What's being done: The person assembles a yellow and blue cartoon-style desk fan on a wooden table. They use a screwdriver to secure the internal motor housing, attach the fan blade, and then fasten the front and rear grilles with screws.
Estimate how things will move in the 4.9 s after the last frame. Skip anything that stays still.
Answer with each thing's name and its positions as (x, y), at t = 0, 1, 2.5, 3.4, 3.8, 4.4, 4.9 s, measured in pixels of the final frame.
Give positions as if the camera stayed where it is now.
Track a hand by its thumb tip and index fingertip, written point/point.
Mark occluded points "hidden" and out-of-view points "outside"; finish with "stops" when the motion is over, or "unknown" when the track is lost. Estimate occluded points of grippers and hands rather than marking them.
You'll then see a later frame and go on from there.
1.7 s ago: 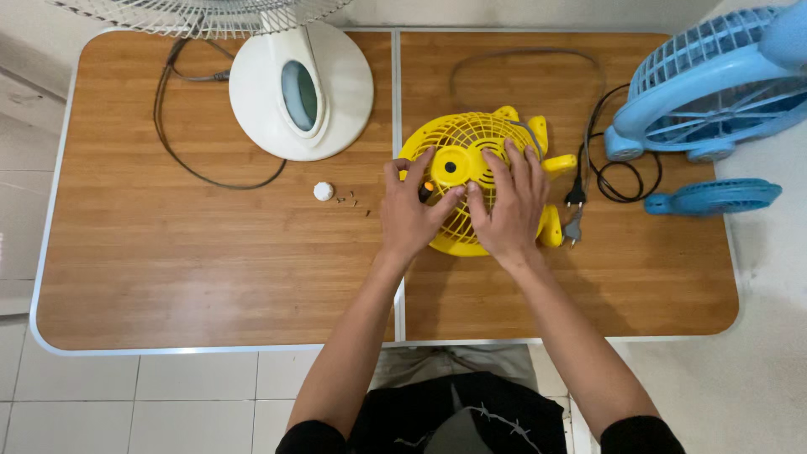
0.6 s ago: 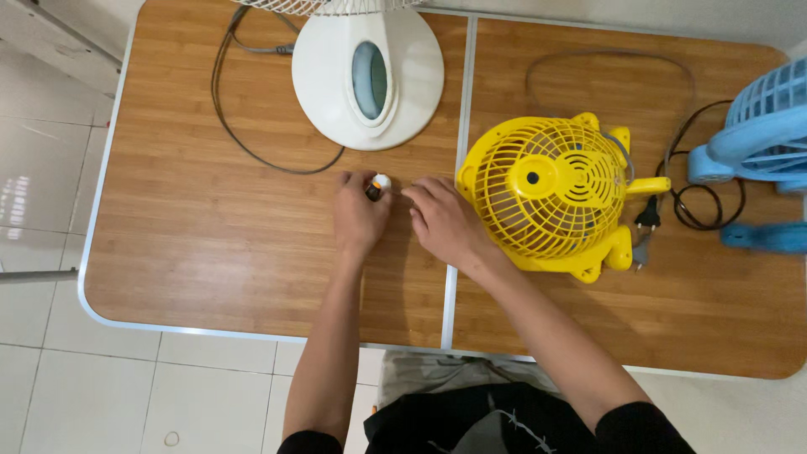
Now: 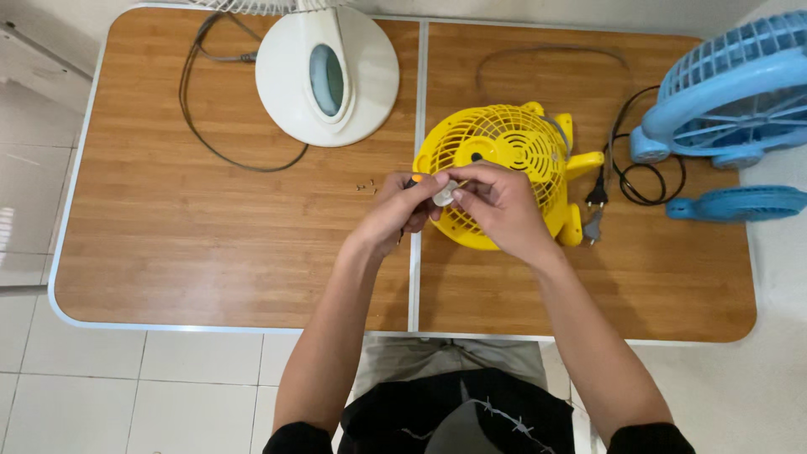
white round plastic knob: (444, 193) (502, 192) (487, 145) (489, 149) (487, 148) (480, 152) (478, 147)
black and orange screwdriver: (410, 192) (453, 207) (440, 145) (437, 146) (429, 150) stops
left hand: (443, 175)/(444, 199) (479, 186)/(482, 202) (475, 140)/(469, 156) (466, 136)/(468, 145) (455, 146)/(454, 150) (464, 150)/(452, 148) (469, 153)/(451, 148)
right hand: (453, 192)/(442, 175) (498, 201)/(497, 181) (488, 145)/(486, 137) (476, 170)/(474, 139) (472, 166)/(478, 137) stops

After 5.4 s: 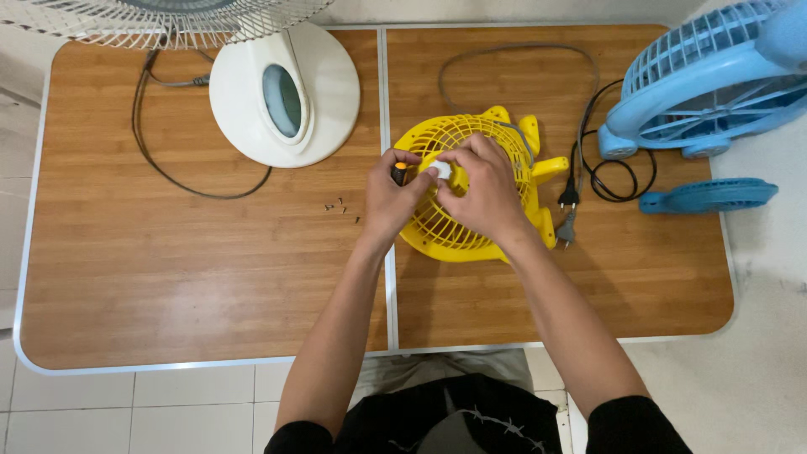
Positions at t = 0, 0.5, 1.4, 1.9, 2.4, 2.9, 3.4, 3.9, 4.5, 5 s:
black and orange screwdriver: (398, 173) (399, 176) (392, 192) (383, 208) (358, 216) (332, 216) (336, 217) (352, 208) (387, 197) (393, 186)
small dark screw: hidden hidden hidden hidden hidden hidden (351, 205) (379, 199) (418, 189) (426, 176)
left hand: (432, 170)/(419, 165) (431, 172)/(425, 153) (418, 186)/(408, 174) (400, 205)/(386, 182) (376, 210)/(366, 202) (341, 208)/(336, 205) (340, 215)/(338, 208) (376, 199)/(377, 200) (421, 193)/(418, 188) (424, 179)/(421, 179)
right hand: (442, 183)/(442, 161) (446, 184)/(451, 157) (456, 182)/(447, 162) (445, 203)/(455, 160) (435, 202)/(436, 175) (376, 227)/(369, 213) (371, 221)/(357, 203) (381, 207)/(375, 196) (427, 191)/(426, 184) (440, 188)/(437, 171)

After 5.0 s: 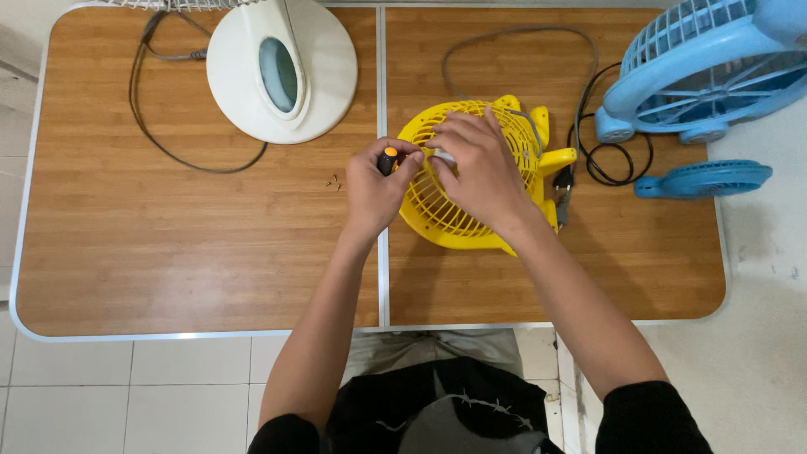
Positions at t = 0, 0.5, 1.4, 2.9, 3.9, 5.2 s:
black and orange screwdriver: (387, 160) (385, 174) (402, 177) (395, 156) stops
left hand: (419, 153)/(416, 153) (392, 177)/(388, 170) (393, 179)/(391, 176) (404, 170)/(402, 142) (396, 171)/(400, 136) (404, 164)/(390, 151)
right hand: (435, 162)/(432, 144) (430, 158)/(436, 144) (423, 158)/(437, 138) (398, 156)/(398, 142) (401, 158)/(394, 142) (393, 163)/(406, 151)

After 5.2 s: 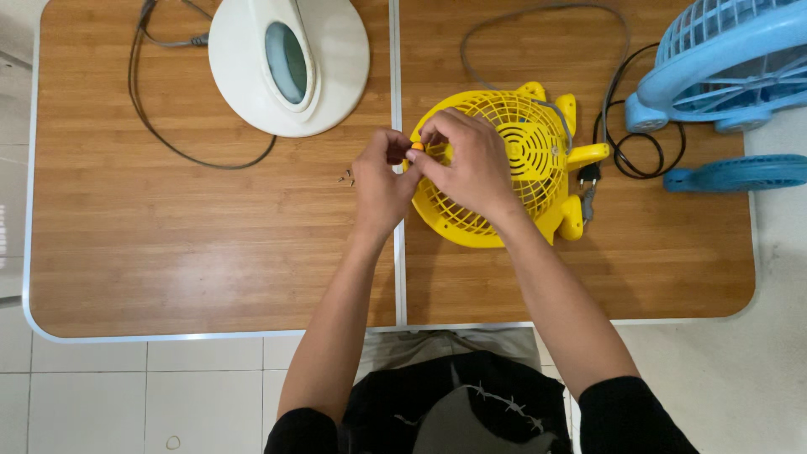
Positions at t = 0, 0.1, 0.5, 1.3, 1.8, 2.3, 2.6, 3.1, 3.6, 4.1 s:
left hand: (421, 153)/(407, 140) (422, 154)/(410, 139) (424, 167)/(421, 135) (423, 162)/(425, 135) (424, 159)/(412, 138) stops

